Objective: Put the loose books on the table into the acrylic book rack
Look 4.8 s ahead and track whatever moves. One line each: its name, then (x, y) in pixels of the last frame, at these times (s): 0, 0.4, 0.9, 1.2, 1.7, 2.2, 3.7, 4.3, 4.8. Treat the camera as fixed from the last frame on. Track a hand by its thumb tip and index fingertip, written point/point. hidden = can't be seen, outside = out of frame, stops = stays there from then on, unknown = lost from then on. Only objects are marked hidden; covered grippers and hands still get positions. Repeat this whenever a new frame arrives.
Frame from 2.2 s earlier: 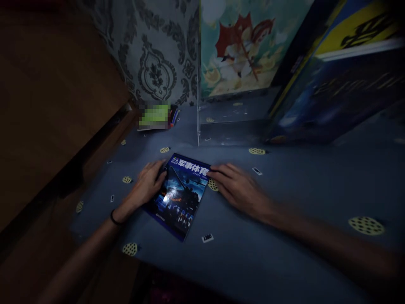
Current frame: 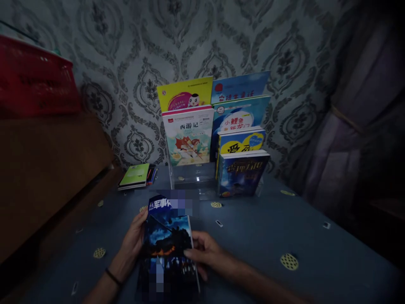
dark blue military book with tank cover: (168, 244) (174, 244) (174, 235) (178, 239) (180, 250) (180, 251) (181, 219) (184, 182) (188, 136)
right hand: (183, 253)/(177, 248) (190, 252)/(190, 256) (191, 245)/(189, 248) (194, 225)/(190, 221) (158, 259)/(155, 230) (184, 233)/(183, 214) (196, 208)/(191, 207) (199, 171)/(197, 174) (204, 135)/(202, 131)

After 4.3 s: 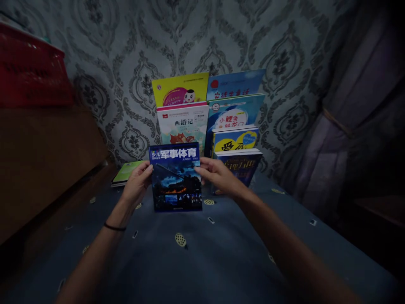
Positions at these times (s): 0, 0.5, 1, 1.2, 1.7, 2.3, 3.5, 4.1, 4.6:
dark blue military book with tank cover: (177, 178) (182, 131) (184, 146) (184, 149) (183, 158) stops
left hand: (156, 164)/(156, 164) (156, 129)/(160, 127) (165, 142)/(167, 142) (166, 146)/(168, 145) (164, 153)/(167, 152) (164, 152)/(164, 153) (163, 152)/(162, 157) (163, 154)/(163, 158) (163, 156)/(163, 159)
right hand: (192, 167)/(190, 170) (197, 131)/(195, 127) (198, 144)/(196, 139) (199, 147)/(197, 144) (197, 155)/(194, 153) (196, 159)/(194, 147) (195, 163)/(197, 147) (196, 163)/(199, 145) (194, 164)/(194, 148)

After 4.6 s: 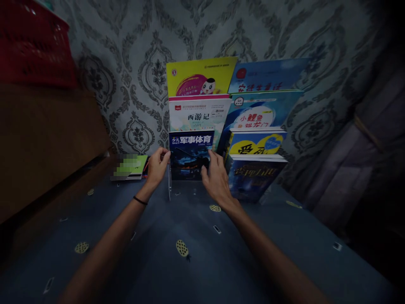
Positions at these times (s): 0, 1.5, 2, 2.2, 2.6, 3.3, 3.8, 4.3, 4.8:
green book with guitar-playing boy cover: (130, 165) (130, 165) (130, 165) (130, 165) (133, 165) (133, 165) (128, 170) (134, 203) (141, 214)
right hand: (204, 165)/(206, 147) (194, 174)/(187, 163) (162, 225)/(147, 224) (161, 230)/(147, 232) (156, 234)/(147, 241) (157, 237)/(149, 242) (157, 234)/(148, 242) (157, 224)/(147, 214) (158, 223)/(151, 219)

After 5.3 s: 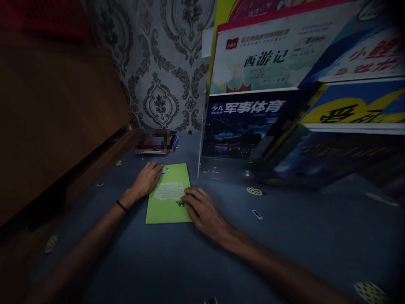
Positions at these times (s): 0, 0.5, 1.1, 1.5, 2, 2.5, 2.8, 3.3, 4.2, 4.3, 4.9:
green book with guitar-playing boy cover: (169, 193) (183, 238) (185, 233) (185, 233) (185, 233) (185, 233) (185, 233) (185, 233) (198, 245) (197, 246) (202, 290)
left hand: (161, 170)/(164, 166) (170, 196)/(175, 184) (168, 196)/(174, 184) (169, 197)/(174, 186) (188, 206)/(195, 197) (203, 269)/(224, 267) outside (159, 227)/(163, 204) (164, 235)/(184, 223) (164, 236)/(184, 223) outside/(185, 279)
right hand: (187, 203)/(179, 203) (183, 207)/(175, 208) (176, 201)/(172, 204) (204, 202)/(198, 201) (211, 200)/(201, 197) (209, 203)/(202, 198) (208, 204)/(202, 200) (206, 210)/(198, 206) (204, 213)/(195, 207) (203, 214)/(196, 207) (209, 248)/(194, 235)

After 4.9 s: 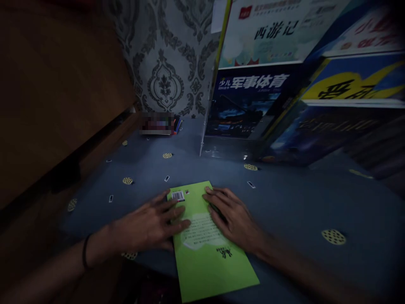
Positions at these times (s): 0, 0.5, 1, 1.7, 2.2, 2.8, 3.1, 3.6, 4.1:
green book with guitar-playing boy cover: (204, 234) (204, 237) (211, 164) (194, 199) stops
left hand: (174, 248)/(190, 226) (174, 240)/(196, 237) (171, 167)/(172, 171) (181, 190)/(174, 175) (167, 173)/(174, 167) (174, 169)/(181, 166) (181, 170)/(191, 168) (196, 170)/(211, 169) (197, 172)/(213, 171)
right hand: (210, 206)/(198, 197) (210, 208)/(200, 199) (238, 182)/(212, 185) (214, 195)/(217, 197) (221, 186)/(214, 189) (219, 184)/(207, 178) (219, 185)/(207, 177) (218, 185)/(207, 178) (226, 178)/(219, 163)

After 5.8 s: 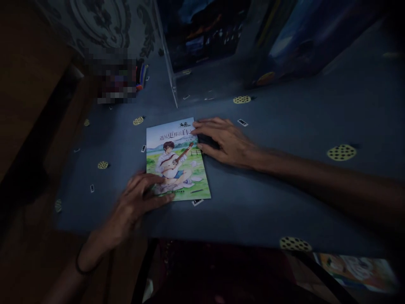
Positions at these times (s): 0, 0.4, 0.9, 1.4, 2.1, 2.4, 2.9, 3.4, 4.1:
green book with guitar-playing boy cover: (175, 160) (175, 160) (175, 160) (175, 160) (175, 163) (175, 163) (178, 168) (182, 153) (176, 158)
left hand: (156, 199)/(174, 196) (140, 196)/(160, 190) (192, 187)/(209, 176) (181, 155)/(186, 136) (149, 133)/(143, 120) (154, 133)/(153, 130) (150, 130)/(154, 132) (157, 133)/(160, 133) (143, 128)/(159, 130)
right hand: (198, 145)/(188, 134) (198, 145)/(187, 134) (198, 145)/(188, 135) (201, 141)/(187, 135) (197, 152)/(188, 148) (198, 150)/(191, 131) (196, 146)/(183, 146) (203, 132)/(192, 134) (199, 154)/(182, 152)

